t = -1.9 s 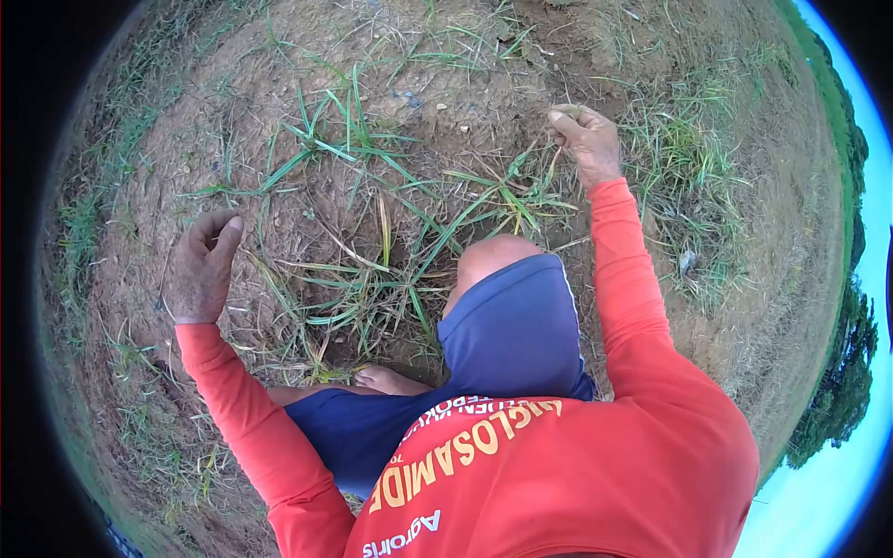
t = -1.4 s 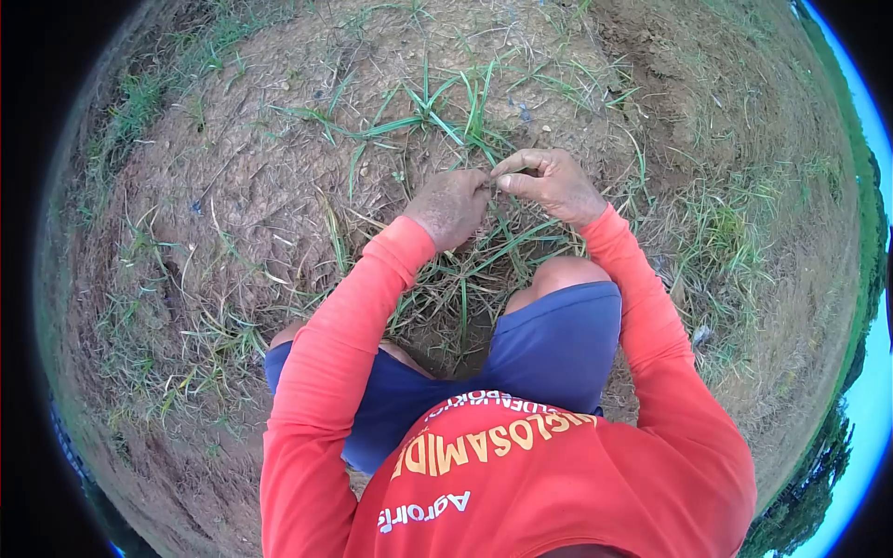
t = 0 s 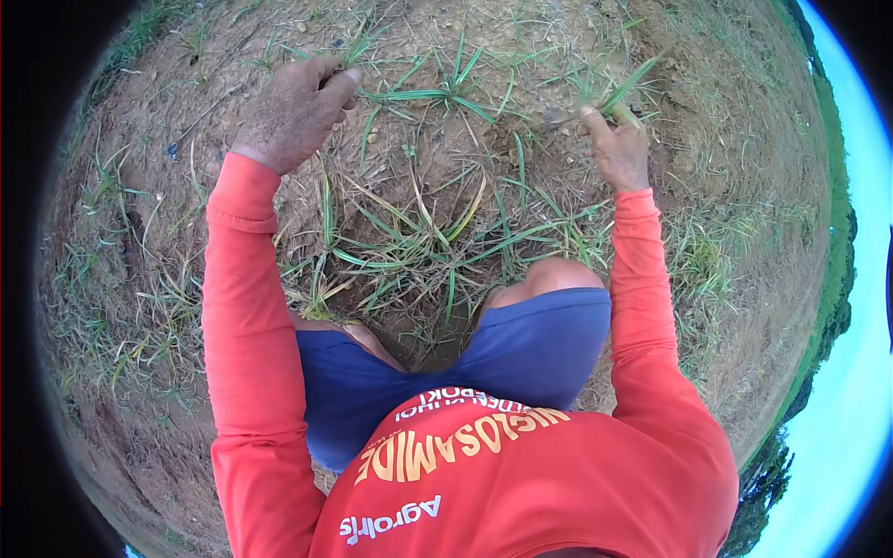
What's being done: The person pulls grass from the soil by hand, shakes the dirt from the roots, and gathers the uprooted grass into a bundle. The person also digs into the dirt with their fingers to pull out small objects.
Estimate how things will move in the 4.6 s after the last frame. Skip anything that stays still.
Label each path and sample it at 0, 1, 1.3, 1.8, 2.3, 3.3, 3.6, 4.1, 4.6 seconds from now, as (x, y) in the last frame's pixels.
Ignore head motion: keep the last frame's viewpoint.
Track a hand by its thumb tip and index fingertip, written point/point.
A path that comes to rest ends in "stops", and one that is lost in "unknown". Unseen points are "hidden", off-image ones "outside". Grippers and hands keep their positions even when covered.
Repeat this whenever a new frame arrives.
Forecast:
bundle of green grass: (354, 53) (349, 59) (349, 64) (352, 70) (373, 58) (364, 41) (390, 56) (502, 99) (348, 51)
long-bladed grass tuft: (614, 100) (547, 137) (522, 131) (550, 124) (657, 106) hidden hidden hidden hidden
left hand: (357, 75)/(341, 97) (350, 86)/(334, 105) (356, 88)/(338, 103) (354, 92)/(334, 110) (382, 83)/(361, 110) (406, 51)/(383, 80) (445, 73)/(407, 91) (517, 125)/(490, 102) (355, 61)/(358, 77)
right hand: (587, 112)/(585, 110) (525, 139)/(528, 135) (508, 136)/(516, 119) (524, 132)/(528, 126) (629, 98)/(618, 88) (526, 140)/(530, 125) (520, 136)/(526, 129) (519, 119)/(515, 117) (493, 187)/(502, 175)

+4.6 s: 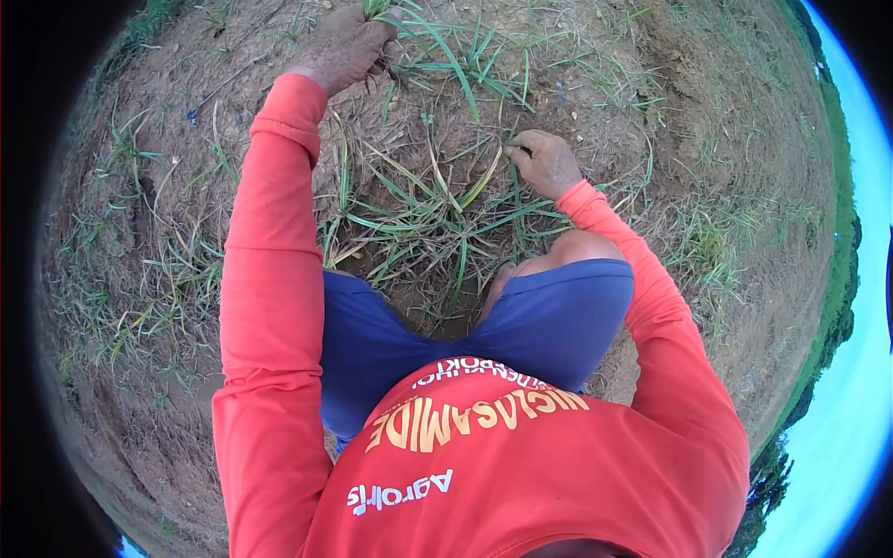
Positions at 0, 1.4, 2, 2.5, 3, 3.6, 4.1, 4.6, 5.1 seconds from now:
bundle of green grass: (380, 17) (360, 29) (275, 6) (236, 25) (221, 47) (257, 16) (340, 8) (230, 10) (193, 34)
green grass tuft: (476, 75) (476, 75) (476, 75) (445, 81) (451, 76) outside hidden hidden hidden
left hand: (387, 24)/(387, 41) (388, 36)/(371, 55) (301, 7)/(298, 27) (258, 18)/(249, 37) (223, 38)/(228, 35) (271, 22)/(275, 32) (369, 20)/(376, 19) (263, 1)/(258, 18) (234, 14)/(229, 34)
right hand: (507, 156)/(515, 146) (545, 122)/(547, 122) (466, 83)/(454, 53) (467, 76)/(467, 66) (465, 71)/(460, 67) outside (477, 25)/(476, 16) (403, 85)/(405, 57) (400, 78)/(410, 74)

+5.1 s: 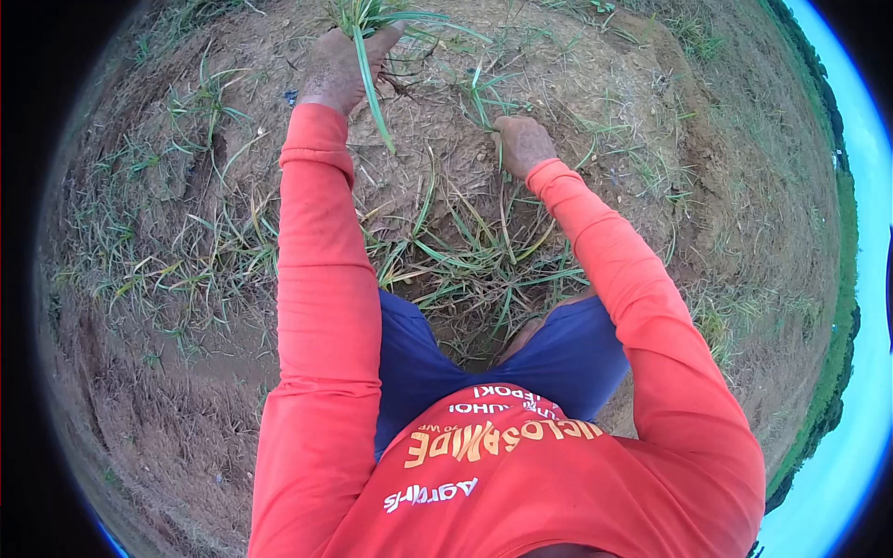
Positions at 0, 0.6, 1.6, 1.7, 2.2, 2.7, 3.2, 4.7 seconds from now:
bundle of green grass: (359, 21) (382, 27) (300, 24) (304, 24) (308, 32) (397, 37) (434, 65) (433, 40)
small grass tuft: (487, 114) (553, 115) hidden hidden hidden hidden hidden hidden
small grass tuft: hidden (477, 91) (454, 87) (458, 89) (495, 66) hidden hidden hidden
left hand: (408, 26)/(385, 39) (423, 42)/(409, 52) (336, 34)/(334, 59) (337, 34)/(335, 57) (341, 33)/(331, 54) (424, 62)/(409, 76) (442, 87)/(419, 95) (464, 66)/(444, 81)
right hand: (495, 135)/(502, 134) (557, 118)/(565, 112) (466, 99)/(474, 81) (466, 99)/(474, 85) (493, 68)/(500, 68) (515, 79)/(515, 82) (571, 125)/(575, 116) (608, 117)/(611, 126)

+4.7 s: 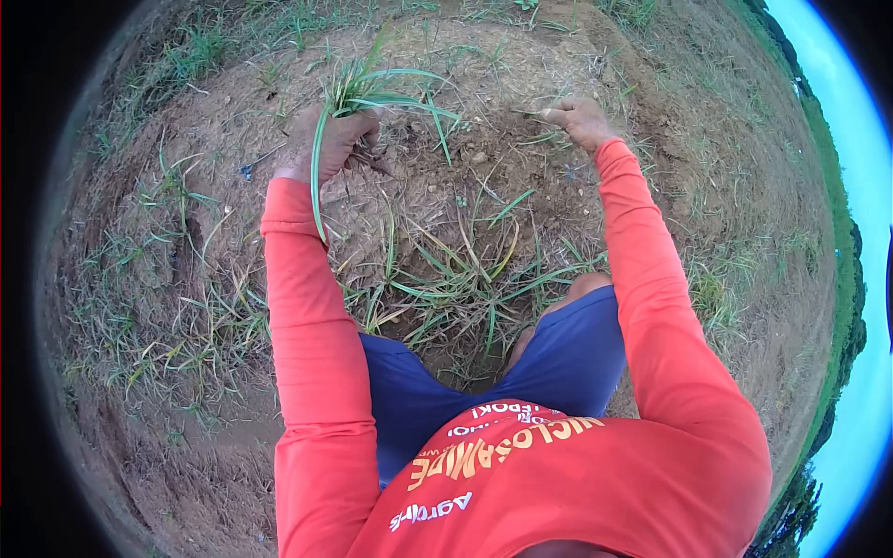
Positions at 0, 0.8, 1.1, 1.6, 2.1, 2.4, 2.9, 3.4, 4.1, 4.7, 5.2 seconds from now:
bundle of green grass: (346, 98) (387, 122) (367, 127) (376, 131) (430, 122) (507, 184) (431, 145) (414, 137) (409, 123) (476, 130) (432, 123)
left hand: (380, 115)/(368, 132) (396, 143)/(388, 144) (374, 151)/(364, 158) (382, 162)/(371, 162) (447, 152)/(447, 139) (509, 209)/(506, 192) (443, 175)/(435, 170) (428, 167)/(418, 157) (424, 142)/(421, 148) (504, 155)/(507, 144) (445, 150)/(441, 149)
right hand: (543, 116)/(551, 124) (572, 164)/(580, 147) (595, 160)/(602, 157) (618, 155)/(619, 155) (597, 159)/(596, 162) (519, 189)/(505, 177) (579, 151)/(578, 138) (577, 142)/(579, 141) (613, 115)/(611, 120) (509, 150)/(508, 153) (603, 136)/(597, 129)

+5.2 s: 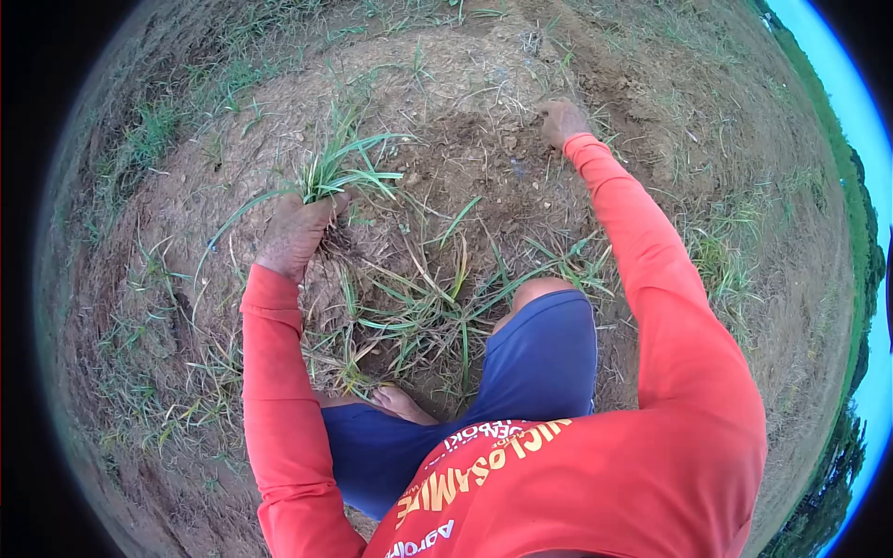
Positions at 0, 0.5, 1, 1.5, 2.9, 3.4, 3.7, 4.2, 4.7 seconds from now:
bundle of green grass: (328, 173) (324, 176) (339, 171) (390, 185) (353, 163) (448, 202) (386, 194) (360, 192) (427, 187)
left hand: (344, 198)/(347, 194) (344, 199)/(343, 203) (364, 201)/(361, 206) (406, 215)/(408, 217) (383, 181)/(377, 193) (438, 223)/(440, 223) (385, 232)/(396, 219) (373, 220)/(375, 209) (444, 209)/(443, 198)
right hand: (548, 118)/(542, 111) (548, 123)/(546, 123) (554, 111)/(553, 111) (584, 158)/(588, 144) (576, 148)/(578, 155) (464, 204)/(458, 198) (582, 114)/(585, 112) (601, 113)/(606, 114) (511, 163)/(506, 165)

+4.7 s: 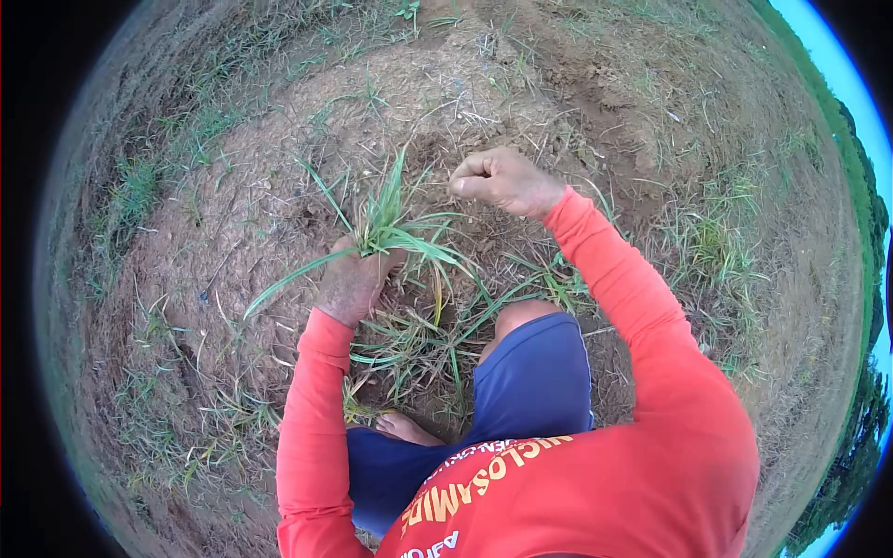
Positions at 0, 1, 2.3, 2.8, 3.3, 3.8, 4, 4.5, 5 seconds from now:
bundle of green grass: (378, 230) (285, 246) (289, 234) (281, 212) (353, 224) (330, 235) (323, 239) (319, 245) (320, 225)
left hand: (397, 251)/(398, 237) (306, 267)/(304, 255) (310, 245)/(307, 247) (309, 219)/(316, 215) (374, 246)/(376, 238) (349, 257)/(350, 241) (340, 269)/(345, 248) (323, 285)/(340, 258) (335, 257)/(338, 242)
right hand: (461, 189)/(460, 190) (514, 111)/(522, 104) (515, 93)/(518, 92) (453, 161)/(457, 163) (446, 132)/(449, 132) (499, 84)/(505, 81) (507, 86)/(514, 80) (519, 82)/(530, 78) (511, 74)/(512, 69)

